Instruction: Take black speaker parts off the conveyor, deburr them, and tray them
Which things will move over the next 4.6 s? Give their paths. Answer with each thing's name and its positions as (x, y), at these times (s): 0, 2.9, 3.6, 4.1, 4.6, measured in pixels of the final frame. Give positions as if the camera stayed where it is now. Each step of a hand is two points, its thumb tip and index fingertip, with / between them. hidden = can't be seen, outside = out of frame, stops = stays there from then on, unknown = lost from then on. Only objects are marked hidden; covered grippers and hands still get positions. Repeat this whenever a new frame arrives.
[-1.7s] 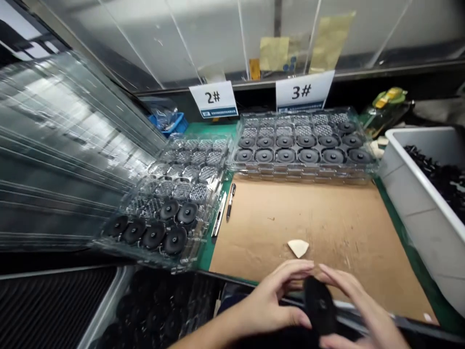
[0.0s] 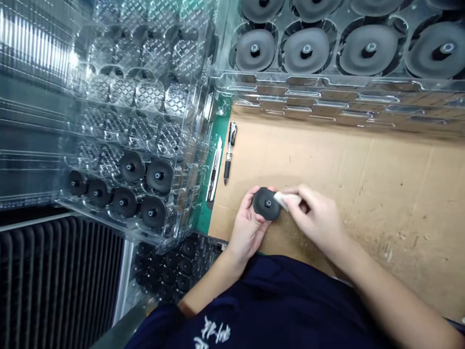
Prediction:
black oval speaker part: (267, 204) (315, 295) (305, 302) (316, 328) (324, 328)
white wedge-shaped sponge: (286, 200) (407, 295) hidden (371, 303) (356, 258)
left hand: (266, 215)/(259, 191) (316, 333)/(309, 247) (326, 307)/(312, 252) (332, 334)/(310, 266) outside/(323, 269)
right hand: (283, 212)/(277, 208) (357, 258)/(337, 241) (336, 342)/(303, 305) outside (347, 243)/(331, 222)

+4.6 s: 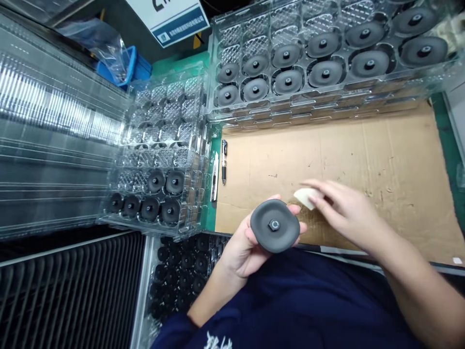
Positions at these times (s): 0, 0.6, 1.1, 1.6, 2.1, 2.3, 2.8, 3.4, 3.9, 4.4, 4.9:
black oval speaker part: (275, 226) (275, 228) (268, 237) (260, 216) (264, 207) (285, 223) (277, 241) (276, 234) (265, 225) (258, 232) (263, 246)
white wedge-shaped sponge: (307, 197) hidden hidden (298, 190) hidden hidden hidden (271, 218) (278, 220) (311, 183) (313, 184)
left hand: (262, 232)/(279, 202) (263, 228)/(279, 211) (257, 225)/(266, 195) (249, 231)/(256, 191) (280, 234)/(273, 203) (294, 247)/(289, 208) (268, 245)/(278, 206) (269, 242)/(273, 203) (268, 230)/(262, 198) (242, 250)/(259, 204) (249, 263)/(268, 212)
right hand: (311, 198)/(298, 187) (286, 219)/(264, 217) (277, 219)/(259, 216) (298, 201)/(288, 188) (272, 241)/(249, 225) (286, 260)/(262, 249) (298, 222)/(272, 223) (311, 227)/(288, 216) (295, 235)/(269, 227) (316, 184)/(311, 179) (316, 185)/(312, 179)

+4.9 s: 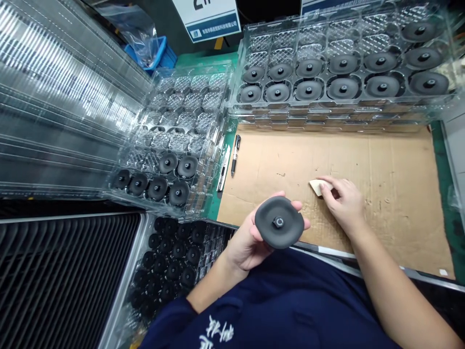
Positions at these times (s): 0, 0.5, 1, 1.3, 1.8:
black oval speaker part: (279, 222) (286, 227) (301, 244) (306, 253) (309, 255)
left hand: (267, 233)/(283, 196) (269, 233)/(290, 202) (294, 261)/(309, 213) (284, 266)/(318, 218) (287, 268)/(321, 221)

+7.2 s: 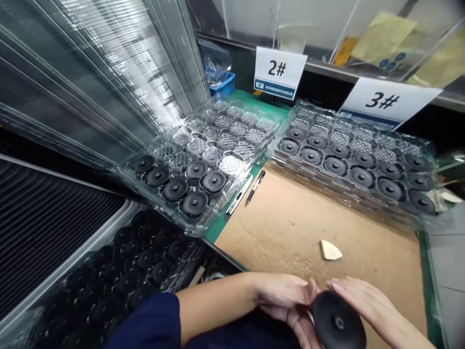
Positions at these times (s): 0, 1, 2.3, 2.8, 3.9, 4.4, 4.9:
black oval speaker part: (339, 322) (295, 253) (324, 262) (310, 269) hidden (325, 293) (306, 298)
white wedge-shaped sponge: (331, 251) (327, 252) (351, 299) (328, 262) (324, 266) (341, 271) hidden
left hand: (320, 291)/outside (294, 264)/(290, 233) (319, 260)/(318, 235) (320, 278)/(311, 243) unknown

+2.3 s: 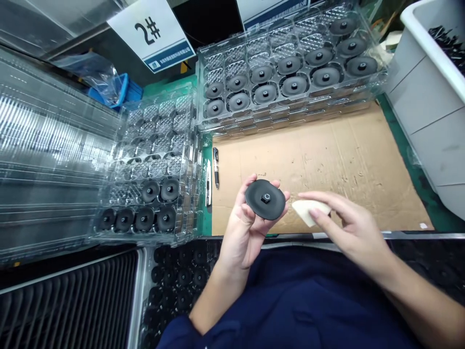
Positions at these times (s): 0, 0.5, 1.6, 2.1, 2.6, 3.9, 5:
black oval speaker part: (265, 199) (259, 212) hidden (277, 224) (270, 236) (255, 191) (252, 210)
white wedge-shaped sponge: (309, 210) (254, 201) (256, 205) (306, 190) hidden hidden (292, 200)
left hand: (250, 203)/(256, 178) (265, 215)/(256, 189) unknown
right hand: (308, 213)/(298, 199) (270, 216)/(255, 202) (276, 210)/(257, 206) (308, 196)/(299, 187) (277, 216)/(256, 213) (260, 218)/(242, 204) (297, 200)/(287, 187)

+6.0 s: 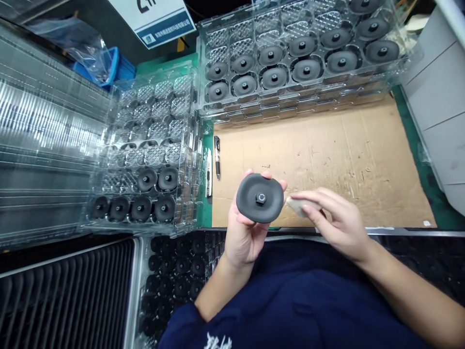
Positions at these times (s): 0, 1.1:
white wedge-shaped sponge: (300, 207) (310, 190)
right hand: (307, 209)/(294, 199) (310, 191)/(303, 182)

